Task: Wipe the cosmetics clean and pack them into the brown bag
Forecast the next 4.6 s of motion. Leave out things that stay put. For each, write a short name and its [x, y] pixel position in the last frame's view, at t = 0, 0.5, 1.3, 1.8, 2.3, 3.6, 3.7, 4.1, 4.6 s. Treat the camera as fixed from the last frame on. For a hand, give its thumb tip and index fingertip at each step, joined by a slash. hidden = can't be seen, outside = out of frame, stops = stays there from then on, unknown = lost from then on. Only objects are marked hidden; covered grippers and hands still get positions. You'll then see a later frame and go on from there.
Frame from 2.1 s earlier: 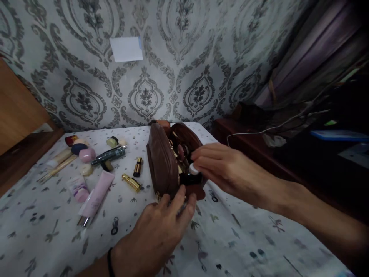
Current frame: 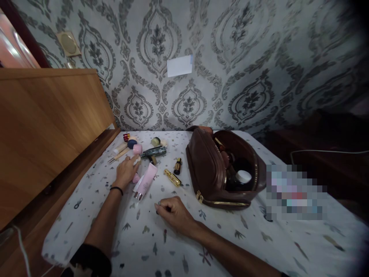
green bottle: [154, 152] [154, 152] [149, 155] [143, 158] [133, 163] stops
large pink tube with silver cap: [146, 181] [146, 181] [146, 181] [146, 181] [146, 181] [155, 186] stops
left hand: [138, 162]/[138, 157] [143, 160]/[144, 155] [136, 163]/[135, 161] [132, 164]/[131, 162] [115, 165]/[118, 161] [149, 196]/[153, 186] [149, 195]/[153, 187] [148, 191]/[144, 179] [130, 146]/[134, 138]

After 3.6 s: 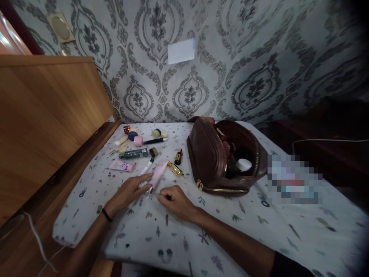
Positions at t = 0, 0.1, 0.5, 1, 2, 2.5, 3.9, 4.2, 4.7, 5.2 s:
left hand: [151, 184]/[155, 175] [151, 183]/[154, 177] [150, 180]/[146, 169] [131, 138]/[134, 130] [115, 144]/[118, 141] [144, 159]/[148, 155] [123, 149]/[126, 146] [124, 154]/[128, 150] [107, 151]/[111, 148] [120, 157]/[126, 152]

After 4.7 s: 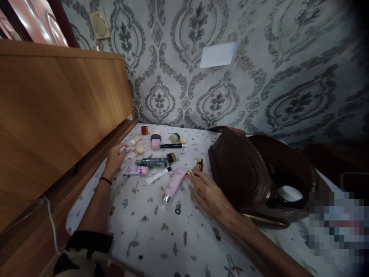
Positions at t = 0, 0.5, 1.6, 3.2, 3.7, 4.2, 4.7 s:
green bottle: [152, 162] [152, 162] [146, 155] [144, 157] stops
left hand: [125, 149]/[129, 147] [136, 158]/[143, 153] [138, 152]/[138, 152] [122, 138]/[122, 135] unknown
right hand: [192, 187]/[185, 177] [191, 190]/[183, 187] [190, 190]/[183, 189] stops

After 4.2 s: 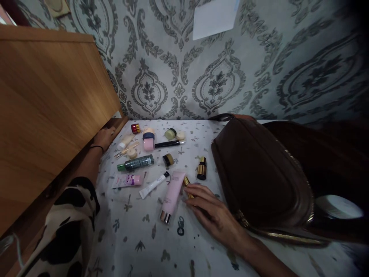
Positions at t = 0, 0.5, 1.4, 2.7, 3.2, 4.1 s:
large pink tube with silver cap: [172, 195] [172, 195] [172, 195] [176, 217] [174, 213] [174, 213]
slim gold bottle: [187, 185] [188, 188] [193, 207] [195, 201] [187, 198] [187, 198]
dark jar with gold lid: [168, 160] [168, 160] [168, 160] [168, 160] [168, 160] [199, 198]
pink lip gloss tube: hidden [115, 142] [156, 168] [199, 190] [194, 188] hidden
left hand: [116, 135]/[118, 132] [114, 142]/[115, 138] [157, 176]/[155, 173] [178, 197]/[181, 188] [170, 168]/[169, 161] [210, 214]/[204, 204]
right hand: [193, 205]/[185, 205] [192, 208]/[183, 207] [193, 207]/[183, 204] [201, 202]/[197, 190] [199, 210]/[189, 204] [213, 211]/[195, 192]

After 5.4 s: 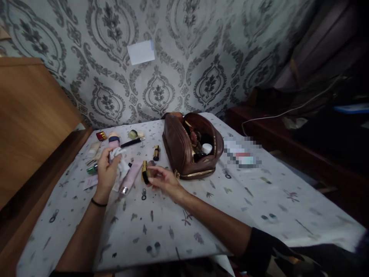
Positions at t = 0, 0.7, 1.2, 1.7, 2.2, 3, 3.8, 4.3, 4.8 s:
white wipe: [119, 160] [119, 164] [149, 176] [138, 171] [129, 159] [118, 146] [127, 164] [130, 159] [156, 152]
dark jar with gold lid: [148, 176] [148, 179] [157, 181] [148, 181] stops
round pink container: [114, 144] [114, 144] [114, 144] [114, 144] [115, 146] [122, 146] [124, 150] stops
left hand: [121, 154]/[118, 150] [121, 157]/[122, 155] [148, 176]/[153, 174] [136, 165]/[143, 160] [119, 143]/[107, 141] [123, 148]/[119, 141] [128, 166]/[131, 159] [134, 158]/[135, 154] [160, 155]/[156, 153]
right hand: [148, 180]/[147, 169] [146, 185]/[146, 172] [147, 185]/[148, 178] [148, 185]/[146, 174] [149, 184]/[145, 175] [147, 191]/[144, 177] [149, 190]/[143, 177] [156, 178]/[150, 173] [156, 180]/[150, 176]

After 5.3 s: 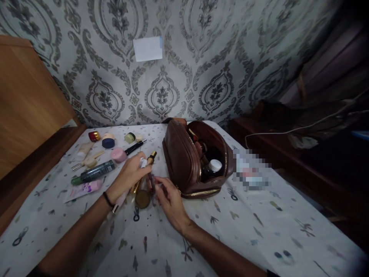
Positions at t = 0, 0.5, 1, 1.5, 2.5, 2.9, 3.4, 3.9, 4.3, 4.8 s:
white wipe: [143, 162] [140, 198] [126, 202] [121, 202] [104, 189] [109, 194] [122, 208] [123, 202] [131, 211] [138, 212]
dark dropper bottle with gold cap: [150, 160] [152, 185] [140, 222] [136, 205] [122, 180] [127, 182] [140, 200] [135, 214] [143, 210] [153, 195]
left hand: [149, 166]/[146, 166] [150, 195]/[147, 189] [140, 191]/[133, 204] [130, 180]/[131, 195] [106, 169]/[109, 174] [113, 172]/[117, 175] [133, 196]/[140, 190] [141, 191]/[137, 203] [124, 197]/[145, 182] [142, 193]/[147, 189]
right hand: [156, 185]/[151, 179] [152, 186]/[145, 193] [135, 220]/[138, 221] [135, 218]/[134, 204] [151, 194]/[144, 187] [149, 194]/[144, 186] [138, 211]/[137, 199] [136, 221]/[134, 208] [138, 217]/[136, 206] [146, 204]/[146, 194]

